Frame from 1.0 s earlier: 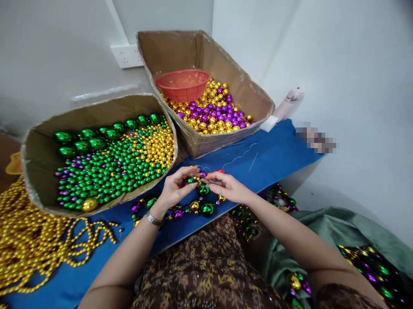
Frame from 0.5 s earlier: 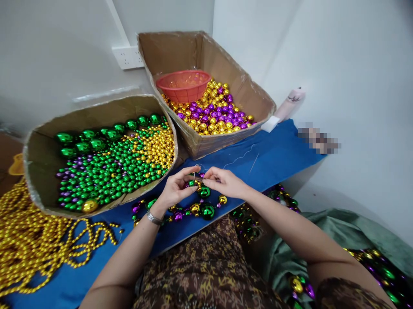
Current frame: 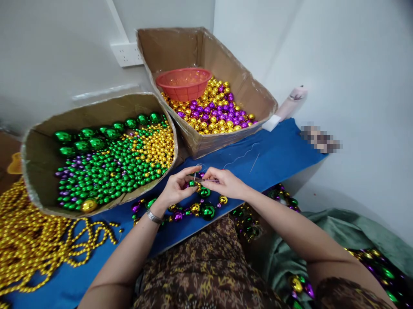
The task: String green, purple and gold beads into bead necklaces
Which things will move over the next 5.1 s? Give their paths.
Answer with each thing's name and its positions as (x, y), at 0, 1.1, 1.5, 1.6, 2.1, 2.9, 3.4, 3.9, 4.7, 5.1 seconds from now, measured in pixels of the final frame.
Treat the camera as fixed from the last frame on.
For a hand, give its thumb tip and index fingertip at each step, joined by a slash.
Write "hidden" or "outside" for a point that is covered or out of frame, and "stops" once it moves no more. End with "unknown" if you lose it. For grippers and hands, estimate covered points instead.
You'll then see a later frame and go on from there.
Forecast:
green, purple and gold bead necklace: (194, 206) (195, 206) (199, 205) (199, 206) (194, 210) (193, 213) (193, 213) (193, 214) stops
red and yellow lighter: (217, 173) (217, 173) (217, 173) (217, 173) (223, 178) (212, 171) (213, 174) (208, 172) (207, 172) (214, 177)
small metal thread snips: (203, 180) (229, 177) (239, 184) (238, 194) stops
left hand: (198, 188)/(200, 167) (192, 183)/(191, 163) (182, 175)/(175, 146) (186, 176)/(181, 150) (192, 184)/(190, 157) (196, 189)/(196, 160) (197, 190)/(197, 161) (196, 188)/(197, 161) (198, 188)/(199, 161) (201, 188)/(201, 159)
right hand: (202, 183)/(204, 183) (220, 181)/(221, 179) (230, 182)/(231, 179) (228, 177)/(227, 175) (228, 180)/(223, 171) (212, 176)/(206, 175) (205, 180)/(209, 173) (199, 172)/(203, 177) (197, 175)/(202, 175) (204, 183)/(207, 174)

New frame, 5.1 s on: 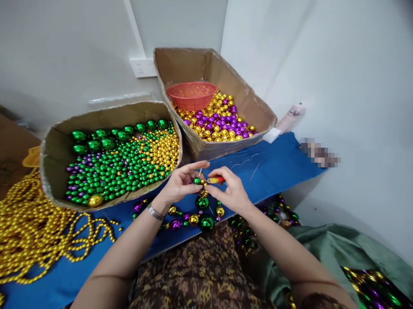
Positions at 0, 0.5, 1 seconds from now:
red and yellow lighter: (216, 180) (213, 186) (235, 184)
left hand: (203, 189)/(205, 162) (202, 188)/(209, 171) (201, 171)/(199, 136)
right hand: (206, 184)/(209, 177) (209, 186)/(206, 183) (228, 185)/(227, 181)

